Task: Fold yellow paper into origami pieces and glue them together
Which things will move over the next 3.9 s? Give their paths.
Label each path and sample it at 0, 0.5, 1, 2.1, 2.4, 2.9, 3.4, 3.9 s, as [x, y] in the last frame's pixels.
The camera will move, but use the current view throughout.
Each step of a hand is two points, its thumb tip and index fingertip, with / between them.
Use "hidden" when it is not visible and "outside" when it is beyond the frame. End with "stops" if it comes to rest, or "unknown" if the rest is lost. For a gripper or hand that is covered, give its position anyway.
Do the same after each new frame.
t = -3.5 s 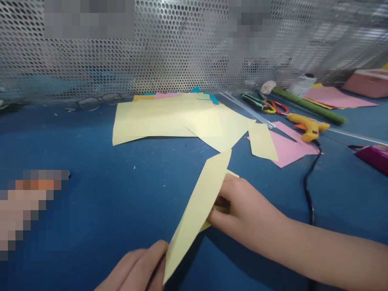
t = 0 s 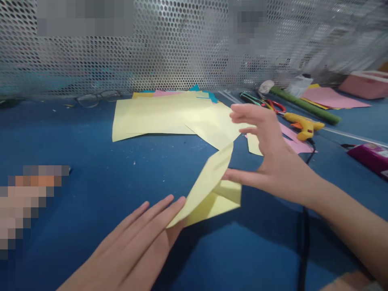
folded yellow origami paper: [209, 192] [227, 238] [207, 242] [204, 236] [200, 240] stops
right hand: [221, 168]/[227, 115] [214, 216]/[236, 209] [204, 235]/[204, 226] [207, 190]/[191, 192] [198, 204]/[184, 203] [199, 220]/[177, 217] [201, 236]/[178, 215] [205, 235]/[181, 215]

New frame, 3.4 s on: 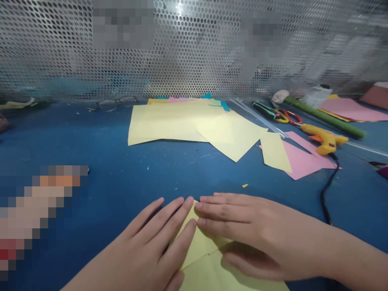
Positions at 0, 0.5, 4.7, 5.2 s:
left hand: [172, 254]/[198, 223] [180, 255]/[216, 240] unknown
right hand: [218, 256]/[192, 229] [223, 255]/[195, 228] [207, 232]/[181, 222] [212, 225]/[182, 224]

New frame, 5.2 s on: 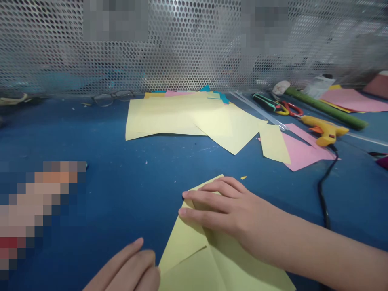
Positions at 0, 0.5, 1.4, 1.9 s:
folded yellow origami paper: [213, 247] [220, 248] [220, 251] [217, 255]
right hand: [210, 215]/[180, 216] [217, 198]/[193, 177] [215, 224]/[203, 222] [217, 238]/[194, 223]

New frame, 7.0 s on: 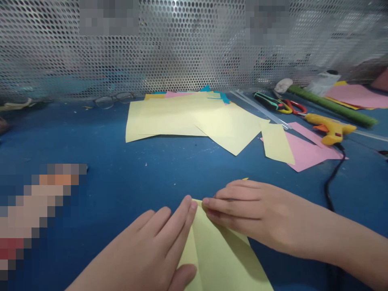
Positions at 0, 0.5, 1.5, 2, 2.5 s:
left hand: [191, 255]/[195, 212] [191, 251]/[197, 213] [195, 259]/[199, 210] [184, 258]/[200, 214] [181, 254]/[200, 211]

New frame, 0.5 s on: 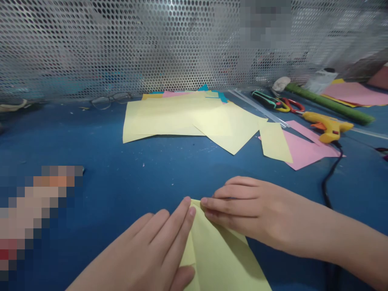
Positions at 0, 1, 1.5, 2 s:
folded yellow origami paper: [211, 255] [211, 258] [212, 260] [211, 263]
left hand: [188, 252]/[195, 213] [192, 260]/[197, 211] [182, 259]/[197, 214] [179, 255]/[197, 211]
right hand: [222, 219]/[201, 217] [225, 226]/[203, 222] unknown

